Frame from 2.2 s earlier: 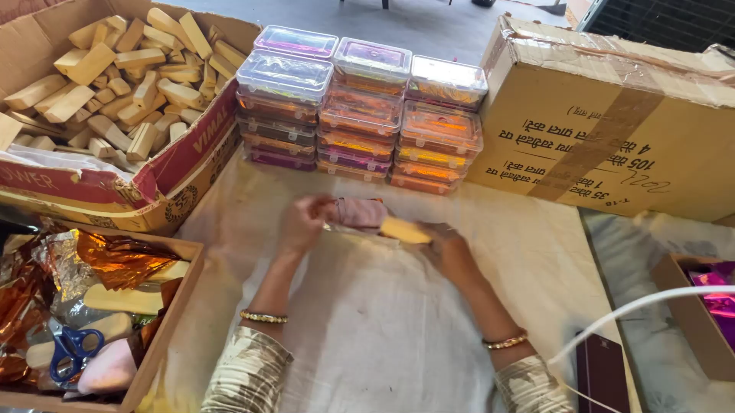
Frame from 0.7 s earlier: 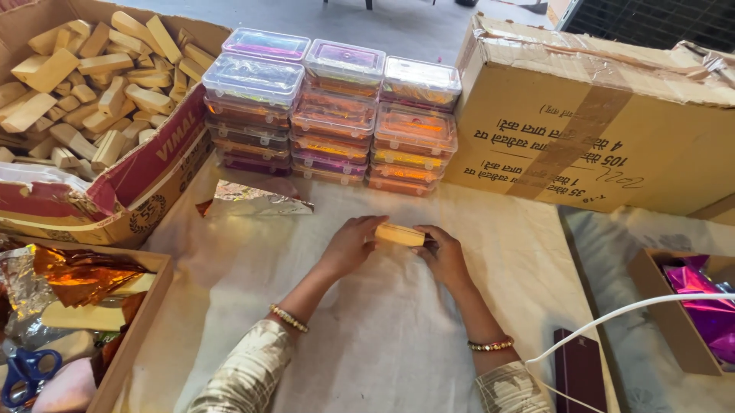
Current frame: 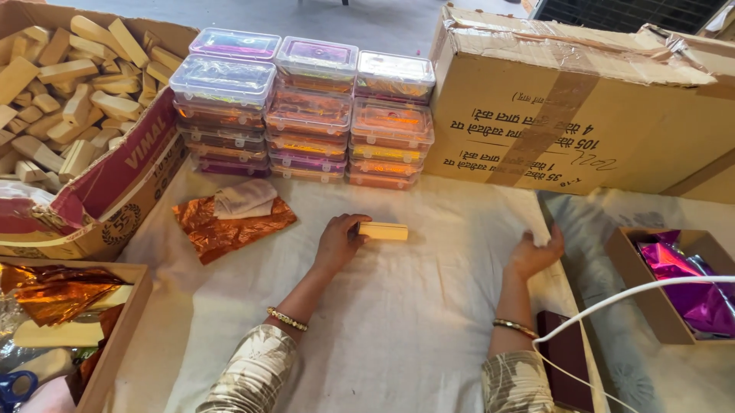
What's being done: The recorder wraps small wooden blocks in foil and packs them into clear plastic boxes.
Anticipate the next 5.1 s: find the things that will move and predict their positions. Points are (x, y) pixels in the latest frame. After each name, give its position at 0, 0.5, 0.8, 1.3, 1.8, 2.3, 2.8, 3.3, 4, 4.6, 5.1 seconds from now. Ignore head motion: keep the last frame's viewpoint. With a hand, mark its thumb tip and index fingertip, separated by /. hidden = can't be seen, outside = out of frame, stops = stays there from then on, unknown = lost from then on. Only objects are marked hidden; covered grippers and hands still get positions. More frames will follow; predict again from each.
left hand: (366, 239)/(368, 220) (368, 242)/(372, 219) (369, 240)/(372, 219) (370, 239)/(364, 219) (368, 238)/(362, 222) (364, 234)/(360, 217) (365, 230)/(360, 220) (365, 236)/(362, 214) (362, 238)/(358, 218) (360, 236)/(357, 216) (357, 224)/(357, 219)
right hand: (531, 231)/(559, 226) (402, 242)/(400, 220) (403, 240)/(400, 221) (403, 241)/(399, 220) (401, 241)/(397, 219) (396, 238)/(398, 223) (399, 232)/(398, 216) (398, 242)/(396, 217) (394, 240)/(394, 219) (394, 238)/(395, 214) (394, 233)/(396, 214)

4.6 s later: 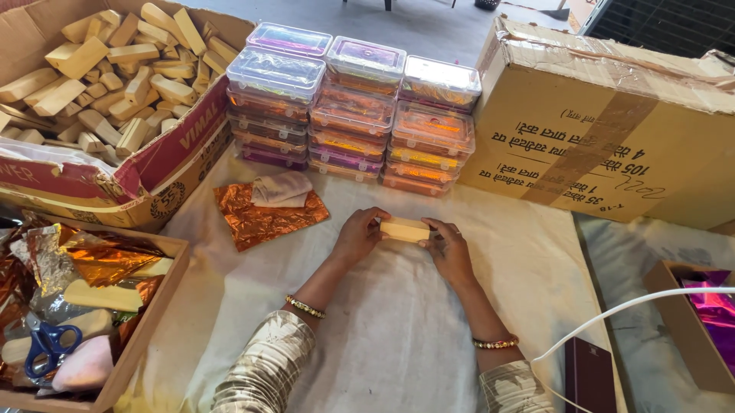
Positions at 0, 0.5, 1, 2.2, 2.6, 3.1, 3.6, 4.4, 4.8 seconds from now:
left hand: (386, 237)/(386, 216) (384, 224)/(384, 219) (387, 222)/(384, 221) (383, 236)/(385, 216) (383, 237)/(384, 218) (385, 237)/(386, 217) (349, 244)/(353, 214) outside outside

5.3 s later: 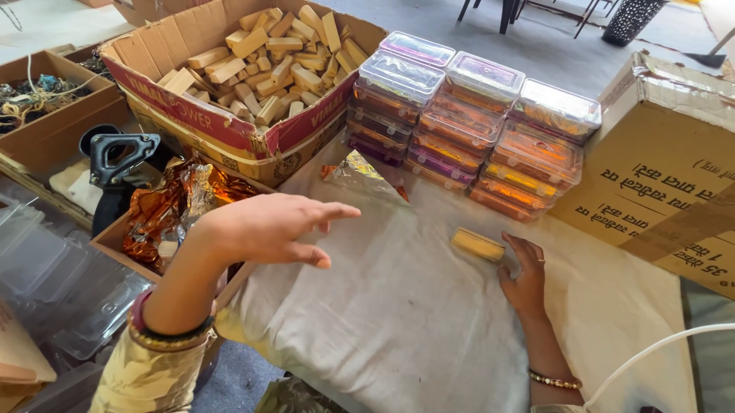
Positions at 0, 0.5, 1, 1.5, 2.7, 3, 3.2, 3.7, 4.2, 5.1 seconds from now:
small stack of wooden blocks: (478, 244) (478, 244) (481, 242) (481, 243) (435, 241) (433, 243) (436, 246) (433, 255) (436, 253) hidden
orange and silver foil sheet: (364, 179) (364, 179) (376, 193) (429, 229) (446, 216) (449, 216) (446, 220) (446, 223) (444, 223) (437, 226)
folded pale pink cloth: hidden hidden (381, 180) (418, 215) (385, 181) stops
left hand: (327, 270)/(361, 207) (371, 183)/(359, 116) (367, 208)/(380, 205) (435, 260)/(445, 255) (400, 264)/(420, 203) (426, 249)/(436, 210) (422, 241)/(427, 207) (402, 288)/(437, 228) (417, 250)/(418, 245) (420, 244)/(422, 238)
right hand: (504, 268)/(504, 234) (505, 270)/(501, 235) (491, 262)/(494, 234) (489, 261)/(493, 235) (447, 256)/(451, 231) (448, 259)/(447, 232) (450, 265)/(448, 237) (447, 270)/(446, 245) (442, 273)/(446, 245) (452, 260)/(456, 258)

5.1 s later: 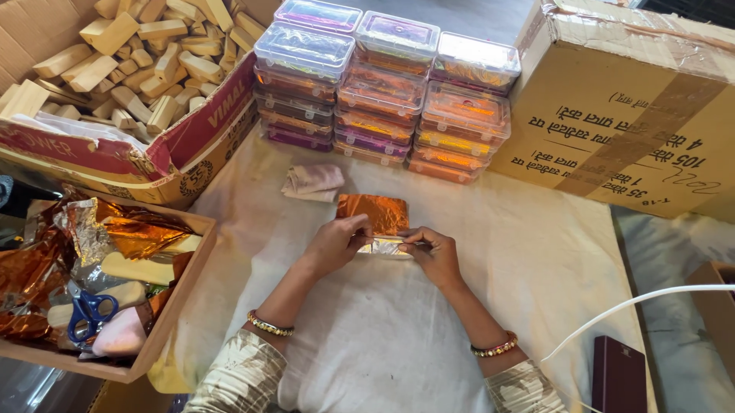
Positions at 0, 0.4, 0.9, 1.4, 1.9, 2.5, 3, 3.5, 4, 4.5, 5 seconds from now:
left hand: (364, 240)/(365, 234) (379, 247)/(376, 233) (376, 246)/(371, 238) (376, 243)/(370, 238) (375, 235)/(371, 226) (370, 252)/(366, 235) (372, 248)/(370, 234) (371, 246)/(370, 232) (370, 250)/(370, 212) (371, 248)/(366, 234) (373, 241)/(369, 232)
right hand: (401, 247)/(404, 244) (400, 247)/(403, 240) (398, 257)/(399, 232) (400, 253)/(403, 248) (383, 264)/(381, 240) (390, 249)/(388, 231) (392, 221)/(390, 210) (386, 229)/(385, 224) (391, 230)/(385, 228) (391, 238)/(386, 233) (385, 247)/(386, 232)

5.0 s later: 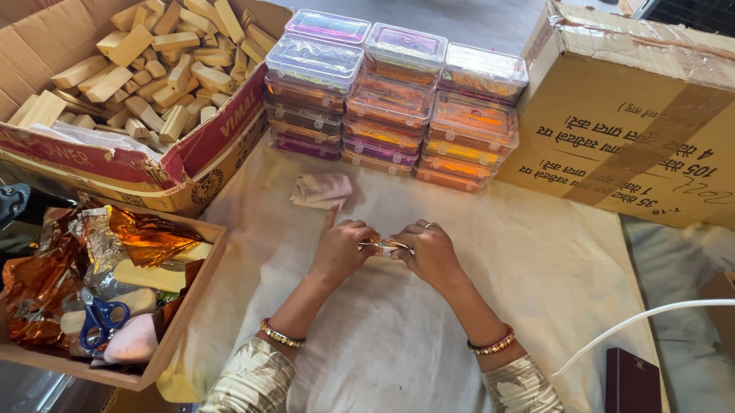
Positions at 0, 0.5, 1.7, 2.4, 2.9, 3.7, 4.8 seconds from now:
orange and silver foil sheet: (384, 245) (382, 243) (379, 239) (386, 237) (378, 235) (387, 220) (380, 228)
left hand: (380, 251)/(375, 242) (373, 243)/(375, 233) (374, 250)/(378, 233) (384, 247)/(374, 228) (374, 243)/(373, 229) (530, 352)/(579, 356) (62, 285)/(58, 257)
right hand: (392, 257)/(392, 242) (392, 249)/(393, 236) (395, 248)/(394, 228) (403, 246)/(408, 227) (392, 244)/(396, 226) (409, 238)/(416, 218) (401, 244)/(407, 222)

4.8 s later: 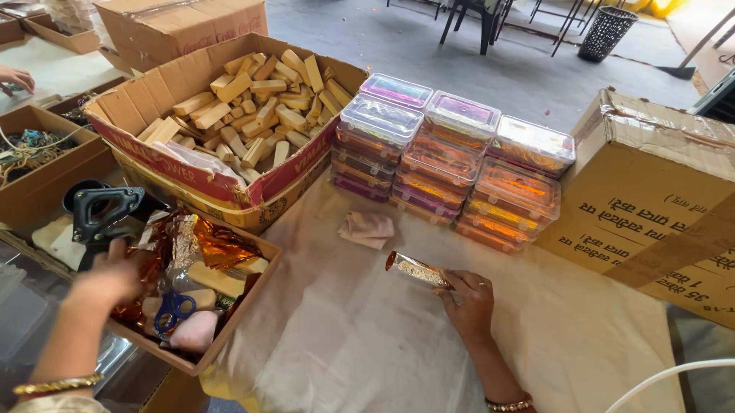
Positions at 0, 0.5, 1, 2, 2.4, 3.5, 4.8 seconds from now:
left hand: (151, 271)/(152, 248) (157, 264)/(148, 251) (74, 360)/(46, 351) (151, 363)/(153, 341) (114, 377)/(118, 351) (82, 387)/(81, 355) (95, 344)/(83, 347)

